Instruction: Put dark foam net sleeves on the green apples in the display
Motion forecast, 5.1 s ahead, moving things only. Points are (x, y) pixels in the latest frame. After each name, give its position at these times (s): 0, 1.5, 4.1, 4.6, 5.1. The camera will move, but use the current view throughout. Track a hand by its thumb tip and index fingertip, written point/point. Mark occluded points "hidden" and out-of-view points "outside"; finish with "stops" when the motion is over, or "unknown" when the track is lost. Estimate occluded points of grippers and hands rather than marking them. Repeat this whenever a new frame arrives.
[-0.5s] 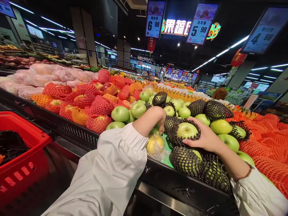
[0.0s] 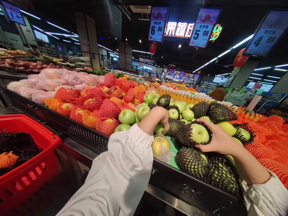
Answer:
green apple in dark foam net: (197, 133) (169, 130) (171, 132) stops
green apple: hidden (175, 100) (180, 106) (181, 107) (185, 106)
dark foam net sleeve: hidden hidden (188, 119) (191, 117) (195, 115)
right hand: (194, 143)/(193, 122) (170, 139)/(166, 121) (191, 116)/(189, 112) unknown

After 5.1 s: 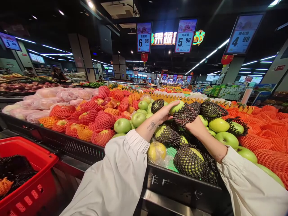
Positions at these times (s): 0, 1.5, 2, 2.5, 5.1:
green apple: (177, 107) (182, 112) (177, 106) (181, 111) (185, 125)
dark foam net sleeve: (187, 115) (191, 114) (179, 106) (182, 111) (186, 125)
left hand: (181, 102)/(181, 106) (190, 117)/(186, 112) (168, 93)/(178, 100) (178, 97)/(185, 107) unknown
right hand: (177, 120)/(177, 110) (178, 120)/(180, 113) (184, 114)/(184, 110) (174, 123)/(188, 101) (159, 169)/(153, 140)

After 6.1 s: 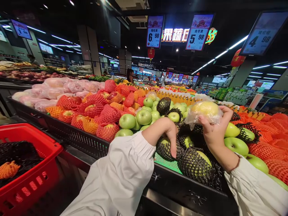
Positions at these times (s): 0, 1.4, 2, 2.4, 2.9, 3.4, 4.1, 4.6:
green apple in dark foam net: (167, 148) (169, 155) stops
green apple: hidden (193, 126) (195, 120) (181, 109) (176, 117) stops
dark foam net sleeve: hidden (195, 126) (196, 121) (182, 109) (176, 115) stops
yellow fruit in clear plastic wrap: (205, 113) (211, 112) (209, 112) (212, 112) (212, 111) (205, 113) (201, 114) (201, 114)
green apple: hidden hidden hidden hidden (157, 116) (157, 116) (165, 114) (150, 110)
left hand: (170, 153)/(172, 145) (192, 134)/(190, 118) (192, 130)/(191, 112) (179, 120)/(177, 100) (155, 144)/(169, 128) (154, 144)/(168, 129) (168, 120)/(164, 108) (152, 117)/(149, 104)
right hand: (200, 116)/(218, 109) (208, 108)/(219, 112) (210, 109)/(215, 112) (210, 109)/(219, 112) (208, 110)/(220, 109) (198, 114)/(213, 109) (194, 116)/(206, 108) (195, 116)/(206, 108)

